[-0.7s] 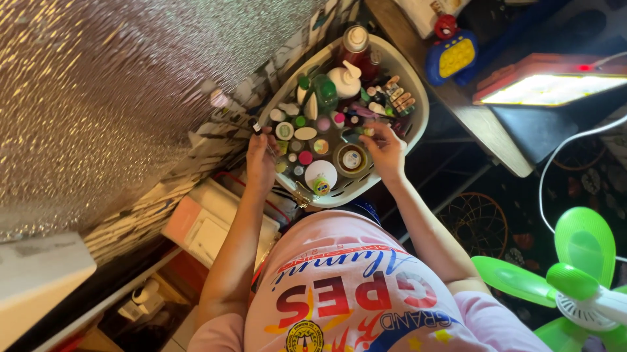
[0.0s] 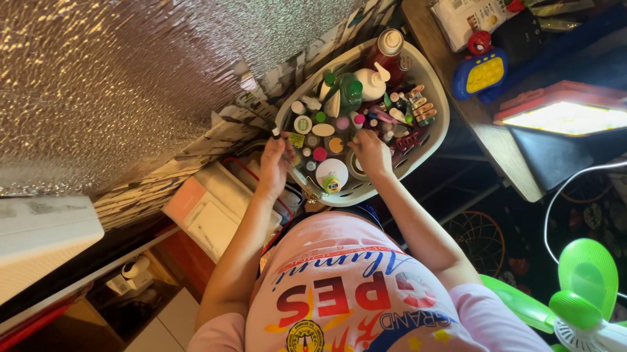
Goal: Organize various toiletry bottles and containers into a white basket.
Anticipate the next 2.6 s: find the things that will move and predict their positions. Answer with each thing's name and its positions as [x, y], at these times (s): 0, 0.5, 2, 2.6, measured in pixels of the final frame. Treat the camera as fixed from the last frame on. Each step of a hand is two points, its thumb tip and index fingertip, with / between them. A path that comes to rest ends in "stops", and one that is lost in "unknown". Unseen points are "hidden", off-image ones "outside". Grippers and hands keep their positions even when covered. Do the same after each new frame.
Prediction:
small dark bottle with white cap: [276, 134] [306, 146] [351, 143] [351, 142]
small bottle with gray cap: [353, 145] [347, 136] [366, 136] [366, 136]
left hand: [278, 141]/[287, 136] [312, 156]/[313, 143] [347, 159]/[347, 145] [341, 158]/[340, 145]
right hand: [349, 143]/[358, 136] [352, 148]/[349, 141] [381, 125]/[388, 110] [373, 127]/[372, 113]

